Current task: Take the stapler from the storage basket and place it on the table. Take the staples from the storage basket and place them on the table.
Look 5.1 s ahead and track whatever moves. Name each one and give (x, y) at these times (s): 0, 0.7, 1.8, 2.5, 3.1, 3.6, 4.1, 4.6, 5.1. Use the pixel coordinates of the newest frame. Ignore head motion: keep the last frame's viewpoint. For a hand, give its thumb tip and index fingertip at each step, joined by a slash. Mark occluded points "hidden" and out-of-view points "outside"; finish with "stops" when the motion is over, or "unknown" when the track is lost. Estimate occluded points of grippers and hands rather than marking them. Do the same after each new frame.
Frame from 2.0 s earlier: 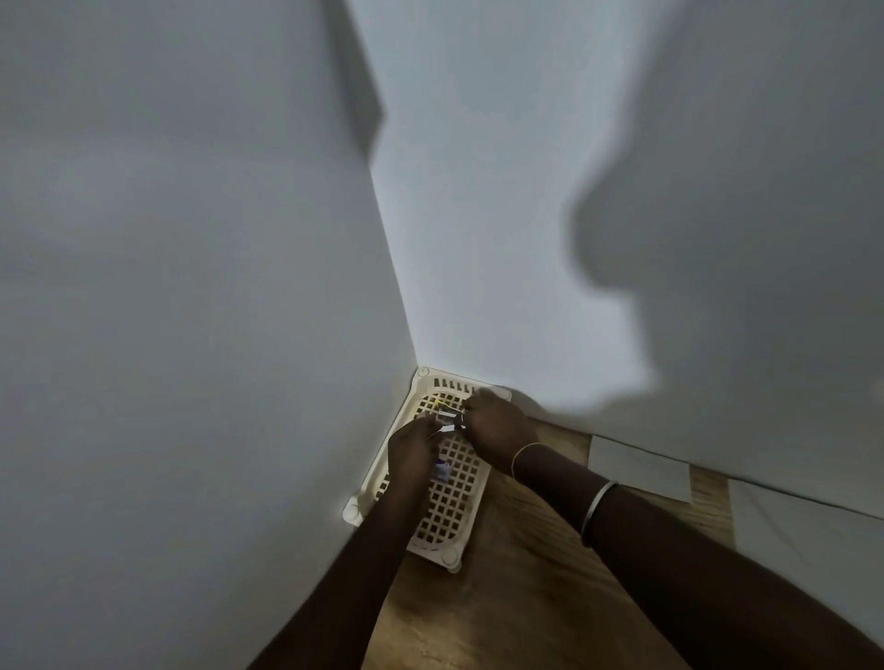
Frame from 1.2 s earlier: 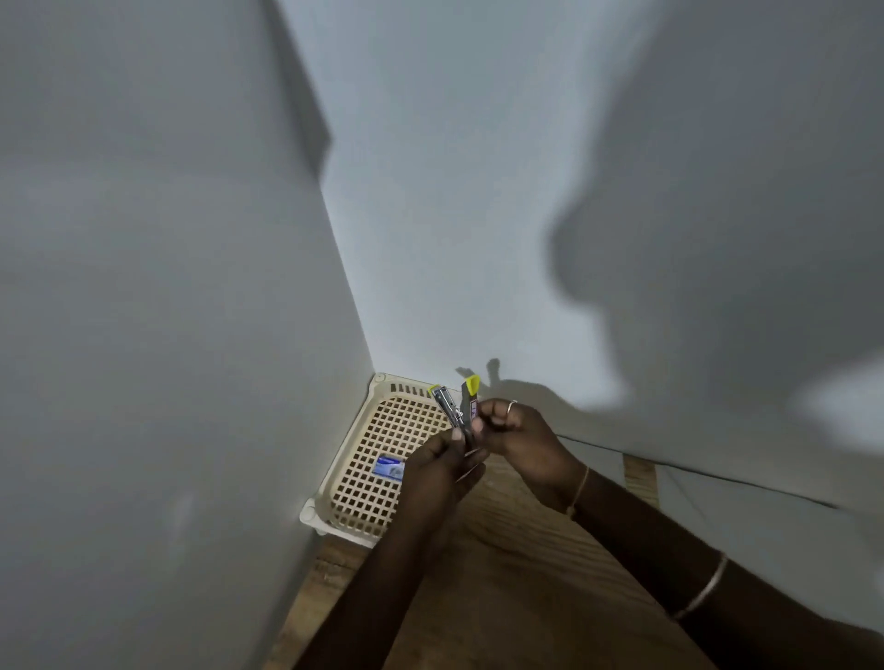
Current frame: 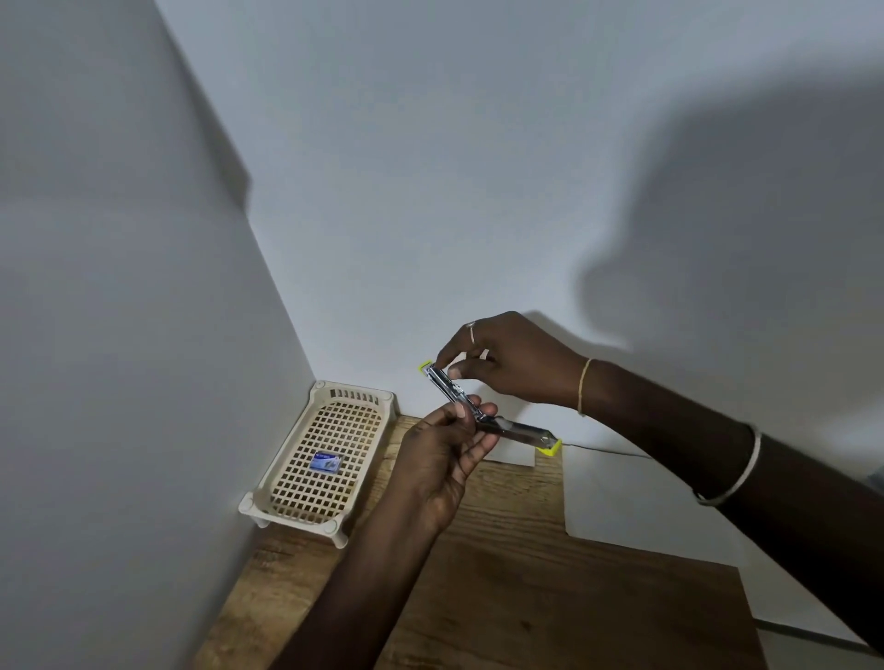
small metal stapler with yellow tips: (483, 419) (487, 428) (482, 437) (490, 570) (483, 591) (479, 591) (459, 580) stops
small blue staple box: (326, 463) (326, 463) (326, 463) (326, 463) (326, 463) (326, 463) (326, 463) (323, 462) (350, 453)
left hand: (475, 414)/(484, 405) (477, 431)/(488, 409) (477, 429)/(483, 423) (465, 578)/(463, 554) (461, 597)/(459, 578) (458, 608)/(456, 573) (320, 473)/(324, 455) (309, 472)/(312, 453) (338, 463)/(333, 451)
right hand: (451, 370)/(439, 366) (478, 394)/(473, 395) (521, 453)/(514, 438) (544, 582)/(536, 567) (536, 617)/(530, 601) (532, 611)/(525, 585) (399, 479)/(401, 464) (330, 465)/(339, 451) (359, 462)/(365, 433)

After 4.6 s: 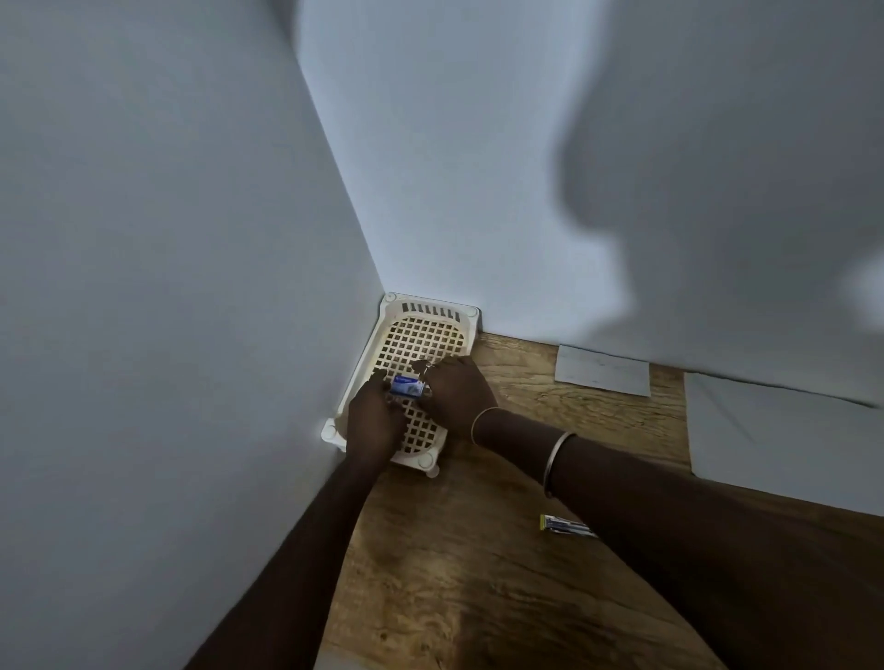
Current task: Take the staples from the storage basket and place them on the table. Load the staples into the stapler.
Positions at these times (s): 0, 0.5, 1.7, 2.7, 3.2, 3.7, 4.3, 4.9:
small metal stapler with yellow tips: (577, 529) (577, 529) (577, 529) (577, 529) (577, 529) (577, 529) (577, 529) (596, 550)
small blue staple box: (406, 387) (450, 385) (569, 467) (524, 472) (485, 542) (490, 555) (478, 559) (478, 559)
strip of staples: hidden hidden hidden (572, 434) (510, 505) (545, 501) (590, 496) (567, 530)
left hand: (394, 400)/(394, 378) (436, 396)/(430, 383) (564, 476)/(539, 458) (536, 491)/(491, 448) (506, 548)/(467, 522) (511, 570)/(483, 546) (586, 501)/(589, 487) (537, 534)/(537, 513)
right hand: (416, 391)/(422, 374) (463, 397)/(468, 362) (631, 490)/(618, 477) (580, 445)/(587, 449) (517, 511)/(523, 518) (514, 546)/(520, 551) (592, 500)/(583, 486) (580, 533)/(575, 524)

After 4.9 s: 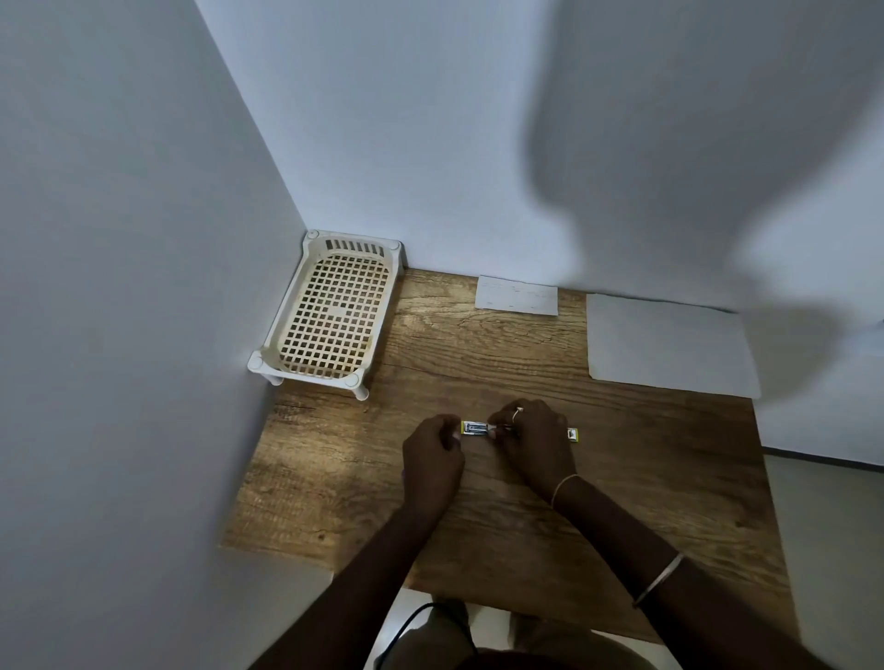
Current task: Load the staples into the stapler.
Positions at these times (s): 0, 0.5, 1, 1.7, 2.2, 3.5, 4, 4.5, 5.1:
small metal stapler with yellow tips: (497, 431) (494, 432) (496, 432) (500, 430) (501, 425) (528, 364) (521, 360) (519, 358) (542, 353)
left hand: (454, 433)/(456, 417) (453, 436)/(458, 417) (452, 439)/(459, 417) (452, 437)/(458, 417) (458, 437)/(460, 416) (500, 359)/(515, 352) (504, 359)/(519, 350) (503, 357)/(517, 347) (496, 348)/(507, 344)
right hand: (493, 430)/(489, 424) (491, 431)/(488, 420) (498, 440)/(497, 433) (503, 442)/(504, 421) (511, 435)/(509, 423) (543, 375)/(526, 340) (546, 381)/(526, 350) (545, 386)/(520, 351) (551, 374)/(558, 330)

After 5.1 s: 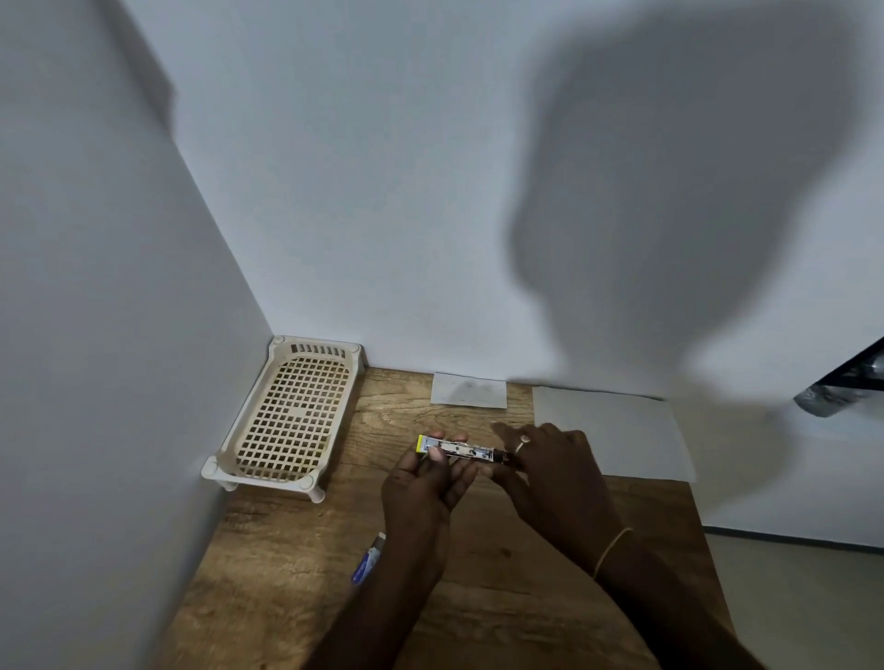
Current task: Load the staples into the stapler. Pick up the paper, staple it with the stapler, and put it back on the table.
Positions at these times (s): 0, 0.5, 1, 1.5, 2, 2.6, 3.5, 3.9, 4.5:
small metal stapler with yellow tips: (474, 452) (487, 448) (473, 464) (507, 509) (514, 535) (517, 533) (523, 528) stops
small folded white paper: (468, 391) (468, 391) (468, 391) (468, 391) (468, 391) (468, 391) (468, 391) (470, 392) (471, 452)
left hand: (438, 447)/(448, 442) (446, 447)/(454, 434) (472, 480)/(474, 457) (515, 538)/(492, 481) (505, 562)/(494, 509) (507, 564)/(491, 498) (455, 448)/(449, 393) (463, 436)/(451, 399) (460, 502)/(449, 461)
right hand: (488, 470)/(494, 427) (510, 446)/(511, 416) (485, 475)/(476, 452) (510, 526)/(502, 495) (526, 558)/(519, 532) (520, 551)/(513, 511) (495, 440)/(493, 397) (475, 427)/(482, 397) (477, 490)/(483, 463)

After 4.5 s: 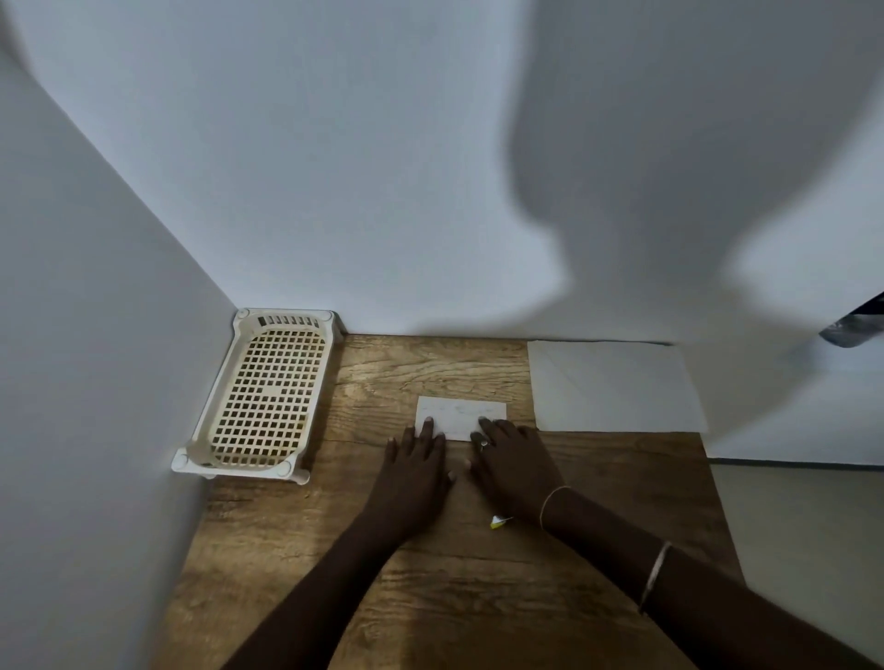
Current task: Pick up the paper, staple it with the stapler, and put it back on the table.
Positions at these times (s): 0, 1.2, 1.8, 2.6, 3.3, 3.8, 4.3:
small metal stapler with yellow tips: (501, 521) (501, 521) (501, 521) (512, 509) (505, 489) (525, 461) (494, 473)
small folded white paper: (461, 419) (461, 433) (468, 376) (460, 360) (455, 360) (460, 359) (450, 368)
left hand: (453, 473)/(439, 430) (418, 458)/(407, 435) (444, 404)/(425, 392) (440, 392)/(433, 378) (435, 392)/(429, 383) (439, 389)/(436, 376) (437, 392)/(438, 396)
right hand: (469, 459)/(476, 429) (501, 437)/(501, 440) (523, 381)/(523, 377) (507, 535)/(511, 462) (509, 497)/(503, 476) (523, 460)/(515, 454) (502, 450)/(479, 438)

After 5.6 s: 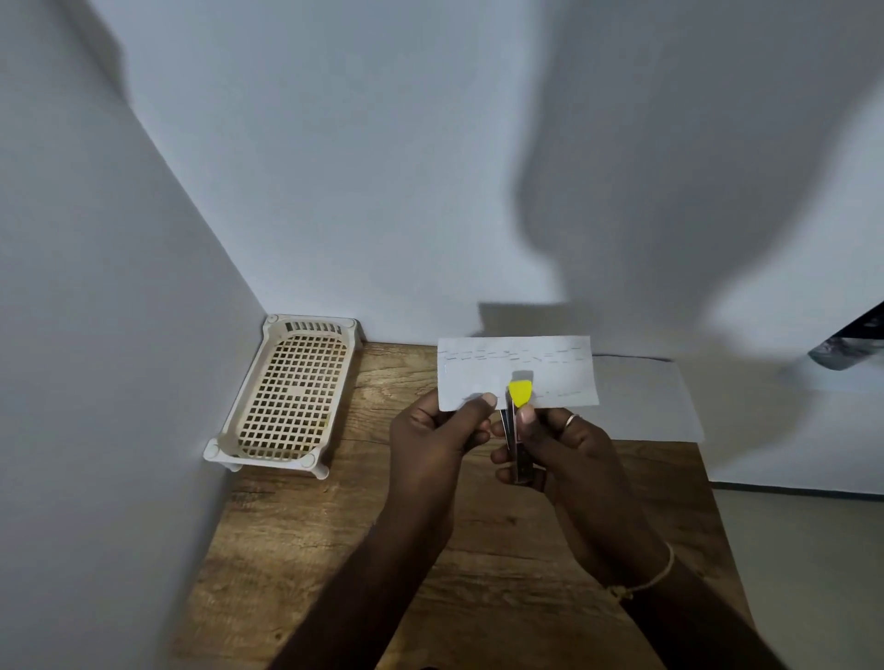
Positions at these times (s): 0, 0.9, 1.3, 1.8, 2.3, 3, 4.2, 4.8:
small metal stapler with yellow tips: (518, 428) (523, 440) (528, 452) (518, 425) (517, 425) (519, 430) (510, 482) (508, 498)
small folded white paper: (517, 372) (520, 381) (526, 393) (520, 383) (510, 390) (510, 387) (500, 393) (499, 399)
left hand: (485, 402)/(487, 393) (516, 395)/(496, 370) (518, 405)/(491, 379) (494, 399)/(492, 375) (490, 411)/(479, 383) (491, 408)/(479, 380) (480, 409)/(470, 387) (477, 410)/(468, 388)
right hand: (524, 408)/(500, 408) (523, 411)/(506, 419) (519, 419)/(513, 408) (517, 423)/(509, 405) (502, 442)/(516, 432) (502, 440)/(517, 432) (515, 496)/(512, 471) (520, 504)/(512, 483)

